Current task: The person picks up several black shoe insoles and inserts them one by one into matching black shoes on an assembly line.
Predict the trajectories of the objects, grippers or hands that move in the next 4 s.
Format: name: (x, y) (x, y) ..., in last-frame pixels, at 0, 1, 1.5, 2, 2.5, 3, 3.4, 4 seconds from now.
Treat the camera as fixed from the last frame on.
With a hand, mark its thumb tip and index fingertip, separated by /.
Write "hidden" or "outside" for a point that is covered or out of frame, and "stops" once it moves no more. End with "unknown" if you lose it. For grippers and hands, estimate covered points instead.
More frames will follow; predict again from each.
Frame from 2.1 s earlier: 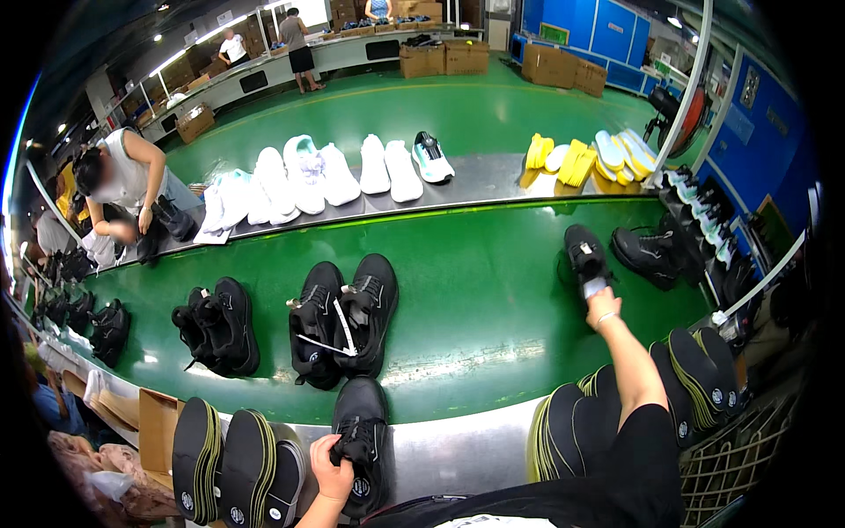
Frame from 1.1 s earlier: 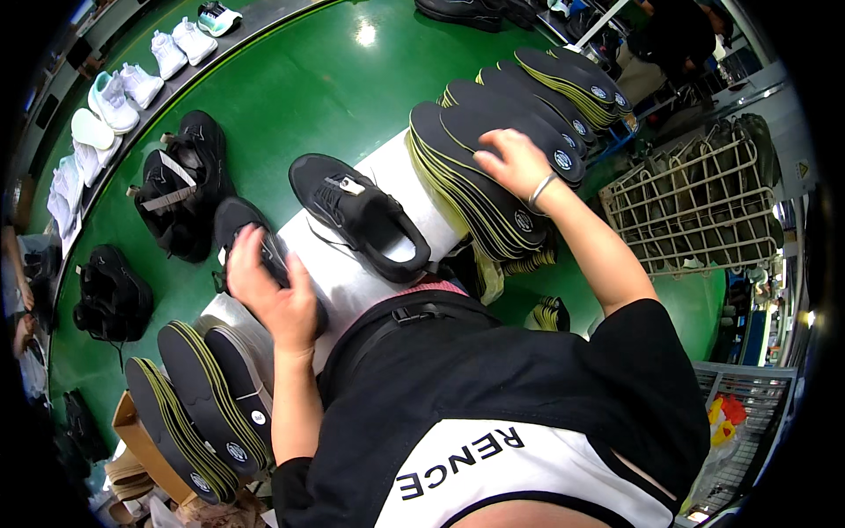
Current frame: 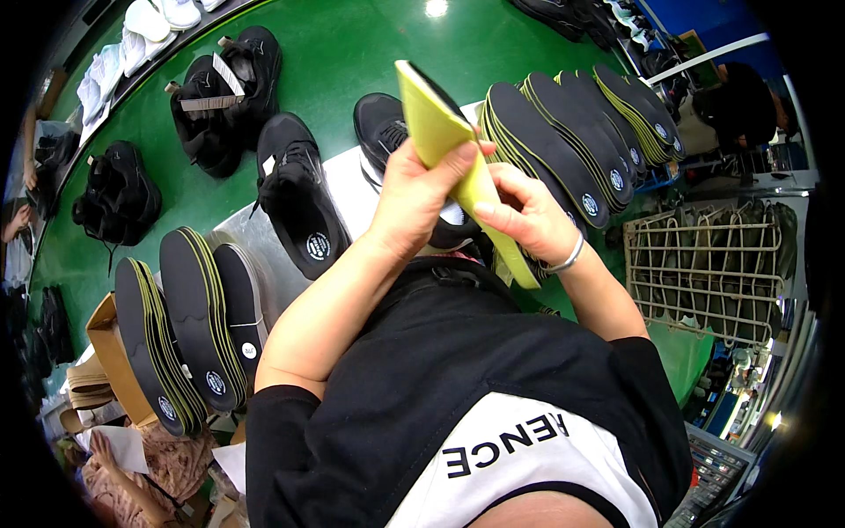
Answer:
black lace-up shoe: (391, 148) (422, 171) (430, 178) (429, 179) stops
black insole with yellow underside: (462, 169) (528, 237) (491, 218) (459, 202) (460, 200) (461, 198) (461, 196) hidden
left hand: (472, 146)/(473, 130) (446, 159)/(439, 132) (429, 144)/(423, 144) (428, 149)/(423, 148) (430, 153)/(426, 150) (423, 148)/(417, 145) (428, 146)/(424, 144) (441, 142)/(436, 141)
right hand: (479, 211)/(472, 199) (495, 223)/(503, 235) (459, 200)/(465, 192) (485, 218)/(491, 214) (460, 207)/(458, 204) (461, 205)/(459, 201) (499, 234)/(489, 223) (470, 229)/(455, 189)

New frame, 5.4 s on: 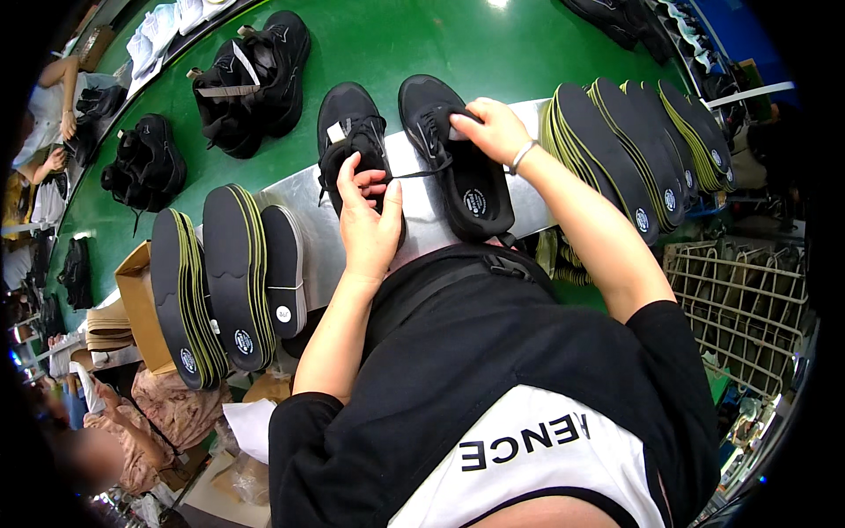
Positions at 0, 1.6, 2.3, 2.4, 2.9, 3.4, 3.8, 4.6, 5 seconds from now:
black lace-up shoe: (353, 145) (324, 18) (317, 29) stops
black lace-up shoe: (453, 156) (390, 34) stops
black lace-up shoe: (602, 18) (602, 18) (602, 18) (602, 18) (602, 18) (602, 18) outside (583, 10) (579, 12)
left hand: (397, 186)/(359, 157) (373, 36)/(344, 18) (396, 276)/(367, 265) (403, 293)/(375, 286) (404, 234)/(371, 211) (412, 245)/(359, 222) (391, 247)/(357, 230) (407, 253)/(353, 229) (407, 253)/(352, 231)
right hand: (454, 121)/(470, 125) (510, 199)/(504, 192) (446, 214)/(430, 194) (445, 217)/(429, 197) (482, 33)/(478, 20) (605, 38)/(613, 24) (594, 28)/(595, 30) outside outside

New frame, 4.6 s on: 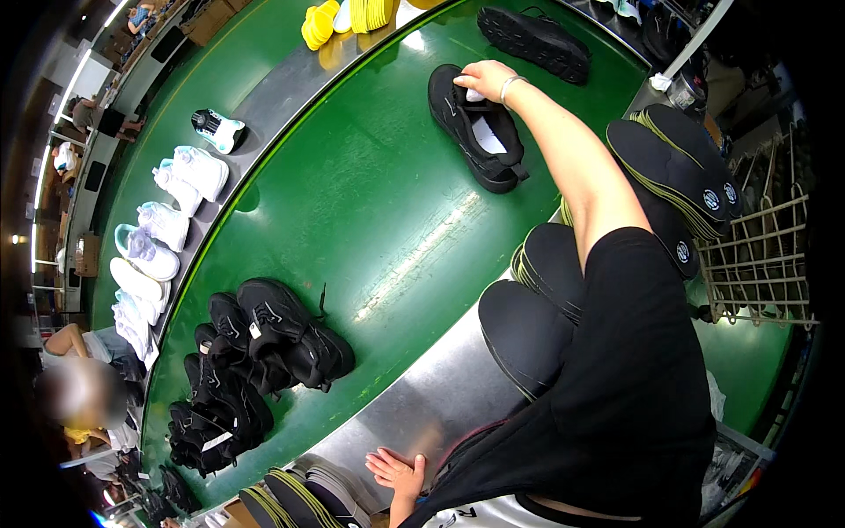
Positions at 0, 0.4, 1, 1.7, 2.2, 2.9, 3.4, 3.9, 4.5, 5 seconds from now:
black lace-up shoe: (475, 127) (474, 128) (473, 132) (467, 134) (465, 137) (460, 140) (378, 278) (389, 373) (403, 372) (399, 371)
left hand: (425, 457)/(376, 451) (425, 458)/(376, 453) (428, 459)/(378, 452) (422, 454)/(374, 451) (423, 455)/(375, 451) (425, 454)/(377, 451) (359, 399)/(336, 386) (346, 377)/(326, 353) (357, 378)/(334, 355) (396, 434)/(382, 426)
right hand: (455, 82)/(461, 79) (449, 79)/(458, 80) (449, 82)/(456, 82) (439, 86)/(446, 85) (437, 89)/(444, 89) (427, 94)/(438, 97) (318, 227)/(336, 220) (306, 321)/(328, 326) (316, 321)/(338, 323) (358, 346)/(365, 338)

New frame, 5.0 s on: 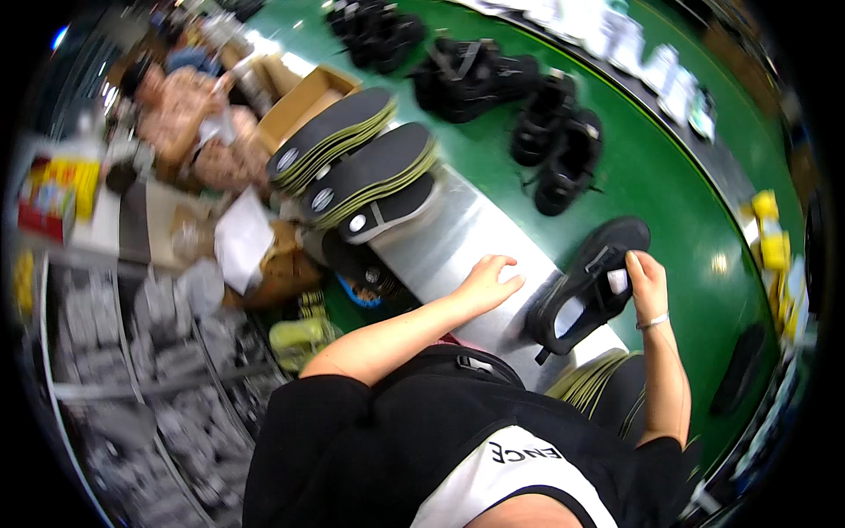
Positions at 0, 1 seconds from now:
black lace-up shoe: (589, 285) (559, 255)
left hand: (523, 280)/(513, 261) (354, 382)/(359, 388)
right hand: (630, 255)/(624, 258) (479, 242)/(490, 240)

